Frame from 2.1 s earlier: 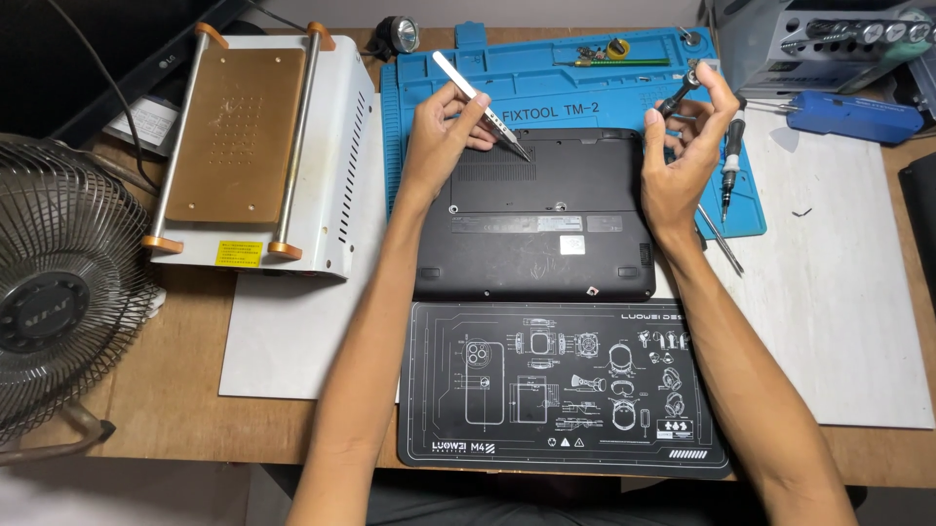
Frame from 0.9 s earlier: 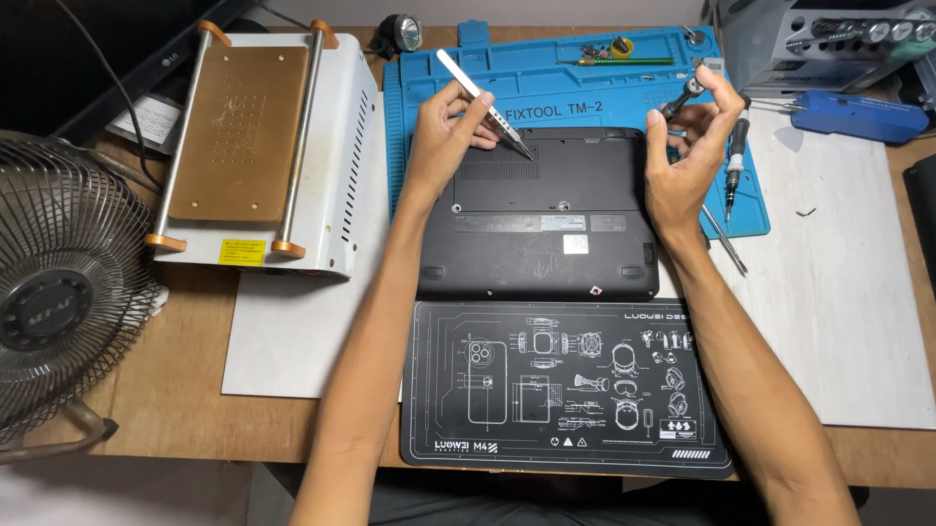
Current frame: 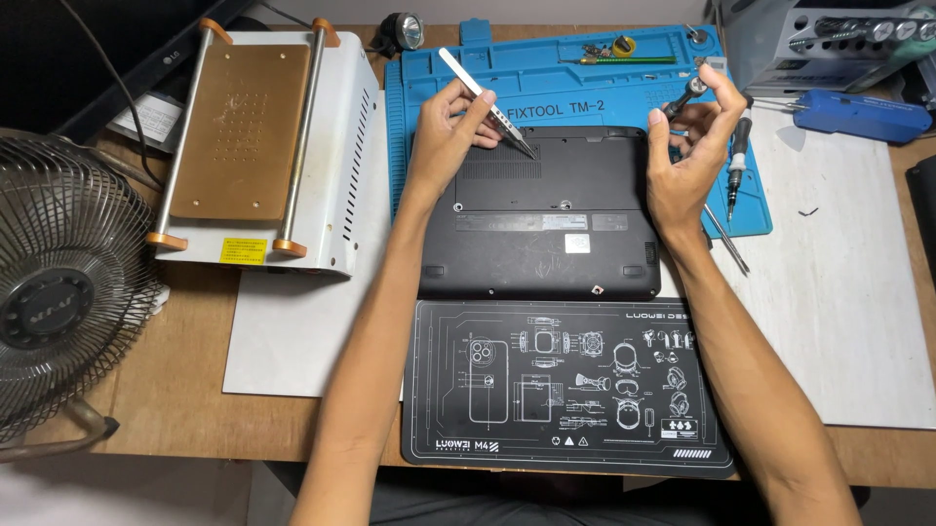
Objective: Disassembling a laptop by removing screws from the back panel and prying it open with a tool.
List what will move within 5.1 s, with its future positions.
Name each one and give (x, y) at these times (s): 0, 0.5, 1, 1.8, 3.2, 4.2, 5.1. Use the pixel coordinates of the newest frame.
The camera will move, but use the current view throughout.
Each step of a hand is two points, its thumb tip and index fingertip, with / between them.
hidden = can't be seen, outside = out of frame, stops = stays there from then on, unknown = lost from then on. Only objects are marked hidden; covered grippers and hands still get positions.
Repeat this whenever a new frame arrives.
black precision screwdriver with silver cap: (674, 107) (672, 106) (668, 104) (670, 103) (675, 106) (708, 114) (689, 184)
right hand: (658, 112)/(702, 76) (657, 111)/(699, 72) (653, 112)/(679, 90) (651, 111)/(668, 104) (653, 110)/(678, 114) (680, 105)/(693, 101) (668, 192)/(716, 170)

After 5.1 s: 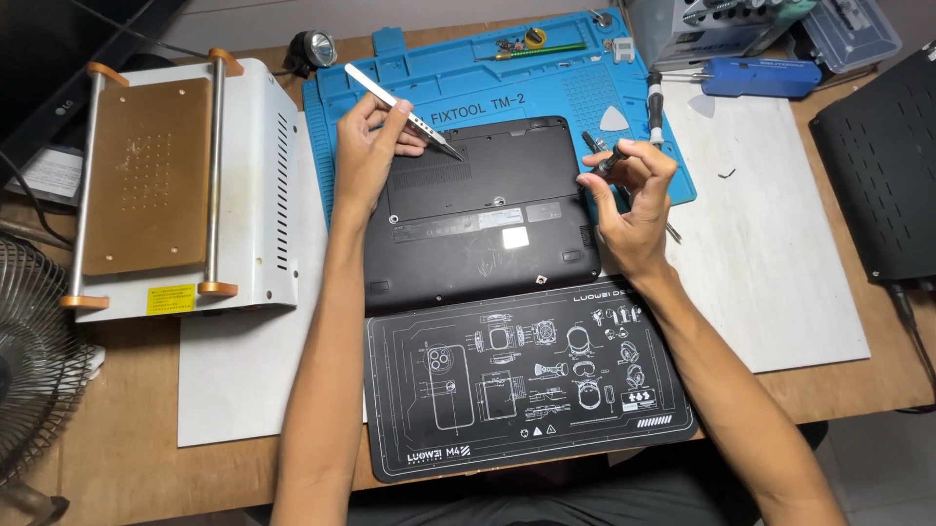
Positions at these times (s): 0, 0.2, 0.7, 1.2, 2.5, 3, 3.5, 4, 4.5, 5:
black precision screwdriver with silver cap: (604, 167) (603, 168) (602, 163) (578, 235) (553, 286) (559, 272) (553, 278) (555, 275) (553, 285) (548, 285)
left hand: (409, 103)/(410, 113) (409, 103)/(409, 115) (410, 103)/(411, 112) (410, 102)/(411, 113) (407, 103)/(412, 107) (413, 106)/(414, 107) (420, 113)/(418, 108) (428, 120)/(423, 112) stops
right hand: (587, 176)/(623, 150) (577, 180)/(626, 154) (582, 179)/(622, 140) (559, 246)/(602, 217) (536, 290)/(561, 280) (552, 277)/(569, 259) (540, 286)/(565, 268) (550, 282)/(569, 262) (546, 292)/(570, 281) (540, 297)/(562, 282)

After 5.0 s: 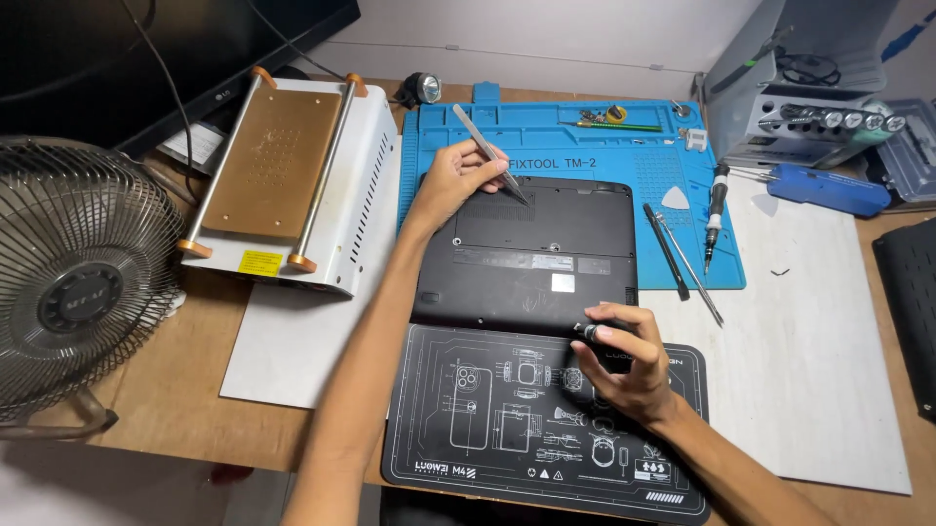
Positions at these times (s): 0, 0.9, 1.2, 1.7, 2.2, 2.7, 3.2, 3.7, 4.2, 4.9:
silver tweezers: (490, 153) (489, 219) (506, 268) (500, 271) (504, 275) stops
left hand: (509, 165)/(509, 154) (509, 227)/(511, 217) (525, 274)/(527, 263) stops
right hand: (577, 342)/(603, 331) (583, 332)/(612, 318) (581, 335)/(606, 322) (585, 335)/(606, 321) (588, 330)/(615, 314) (580, 336)/(606, 321) (586, 334)/(611, 315) (585, 336)/(608, 323) (579, 339)/(606, 324) (589, 335)/(613, 320)

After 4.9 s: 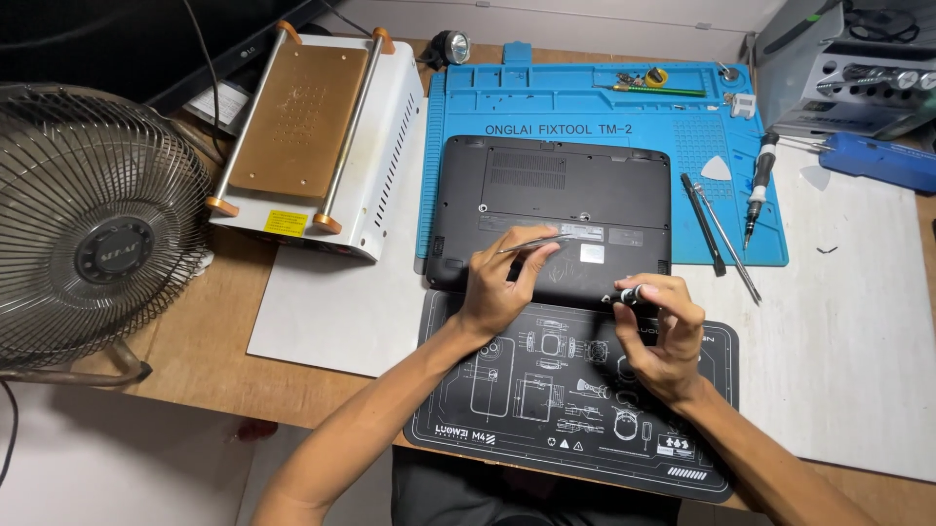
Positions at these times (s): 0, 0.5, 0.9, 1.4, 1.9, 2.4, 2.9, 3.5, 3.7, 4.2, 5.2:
silver tweezers: (531, 244) (533, 248) (535, 251) (546, 259) stops
black precision screwdriver with silver cap: (624, 295) (625, 295) (630, 289) (668, 267) (648, 281) (643, 281) (646, 282) (645, 283) (642, 288) (621, 310) (608, 319)
tiny laptop screw: hidden hidden hidden (609, 258) (602, 256) (600, 256) (598, 255) (594, 252) (591, 249) hidden hidden
left hand: (553, 243)/(555, 236) (555, 245)/(559, 240) (558, 248)/(560, 241) (572, 259)/(574, 253) (575, 263)/(577, 257) (573, 266)/(575, 260) (571, 267)/(575, 261) (568, 262)/(574, 257) stops
right hand: (618, 307)/(646, 291) (614, 305)/(645, 288) (618, 302)/(651, 280) (655, 272)/(679, 263) (630, 283)/(649, 278) (628, 283)/(644, 279) (630, 284)/(646, 280) (628, 286)/(647, 282) (626, 293)/(647, 285) (605, 312)/(621, 302) (595, 322)/(600, 314)

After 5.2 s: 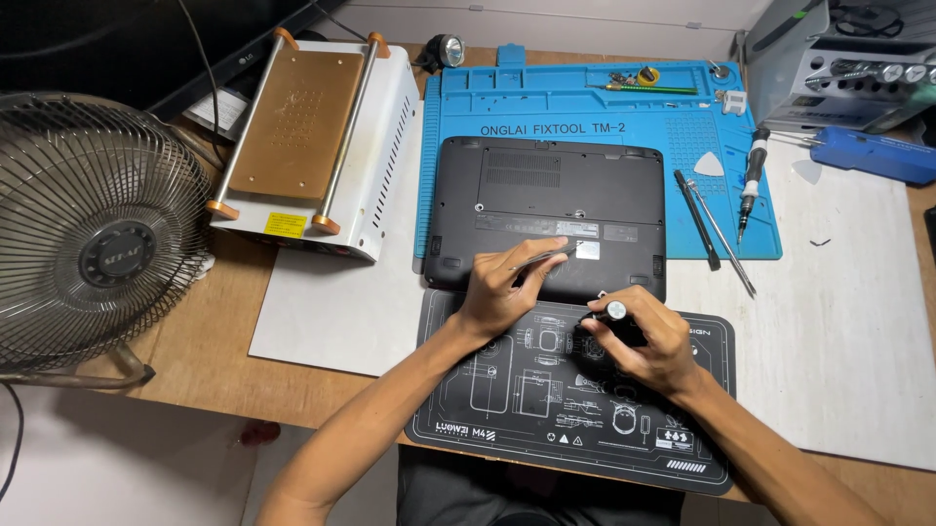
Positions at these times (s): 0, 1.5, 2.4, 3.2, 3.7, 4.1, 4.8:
silver tweezers: (541, 259) (541, 260) (530, 244) (475, 92) (455, 156) (440, 169) (440, 169)
black precision screwdriver with silver cap: (603, 314) (603, 314) (603, 316) (603, 320) (597, 311) (616, 291) (532, 266)
left hand: (560, 254)/(565, 250) (560, 254)/(567, 250) (552, 238)/(553, 235) (495, 90)/(488, 97) (474, 153)/(469, 151) (457, 167)/(455, 165) (457, 164)/(456, 165)
right hand: (591, 317)/(595, 309) (591, 319)/(594, 310) (590, 320)/(594, 312) (588, 330)/(596, 313) (583, 320)/(584, 307) (594, 301)/(599, 287) (520, 276)/(513, 259)

